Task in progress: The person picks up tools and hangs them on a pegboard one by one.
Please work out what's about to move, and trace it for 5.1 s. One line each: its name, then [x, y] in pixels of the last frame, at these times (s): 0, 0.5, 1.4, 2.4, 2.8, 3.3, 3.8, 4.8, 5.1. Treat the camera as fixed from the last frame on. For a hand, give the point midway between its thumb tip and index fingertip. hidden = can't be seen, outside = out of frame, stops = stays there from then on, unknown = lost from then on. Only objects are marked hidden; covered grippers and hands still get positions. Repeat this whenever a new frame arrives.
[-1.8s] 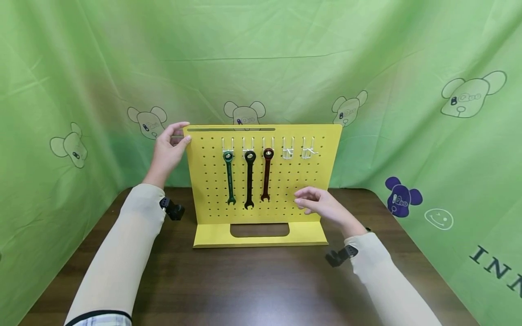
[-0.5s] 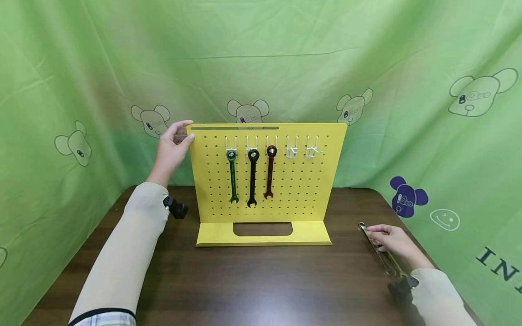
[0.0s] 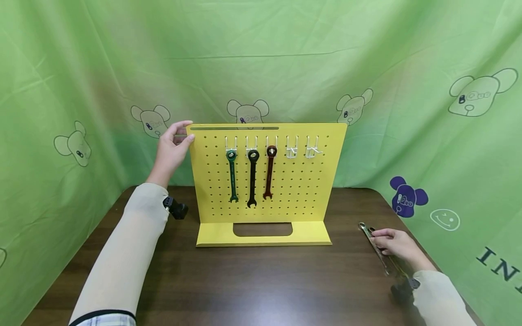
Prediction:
silver combination wrench: [375, 248] [375, 248] [375, 246] [378, 246] [371, 238] [356, 222] [333, 202] [305, 181] [302, 183]
right hand: [386, 238] [383, 239] [384, 239] [385, 235] [377, 228] [365, 210] [342, 191] [315, 170] [313, 171]

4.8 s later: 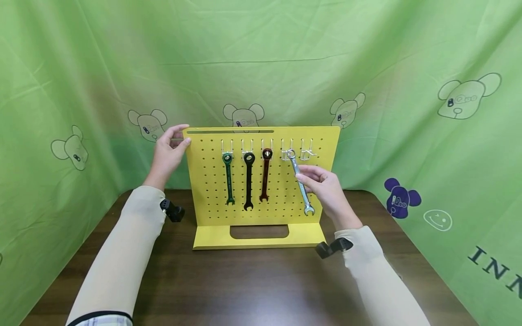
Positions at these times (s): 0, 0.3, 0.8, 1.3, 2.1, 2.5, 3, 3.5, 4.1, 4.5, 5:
silver combination wrench: [300, 183] [297, 184] [292, 182] [287, 179] stops
right hand: [310, 172] [308, 173] [305, 173] [302, 172] [307, 176] [320, 190] [349, 213] [378, 231] [392, 243] stops

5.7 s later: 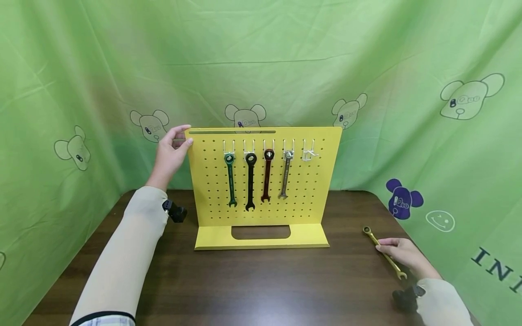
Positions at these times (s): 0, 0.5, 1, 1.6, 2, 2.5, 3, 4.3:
gold ratchet wrench: [384, 253] [375, 243] [365, 228] [348, 204] [337, 191] [326, 184] [321, 184] [308, 177]
right hand: [391, 244] [382, 236] [371, 219] [357, 198] [346, 184] [336, 177] [330, 178] [327, 175]

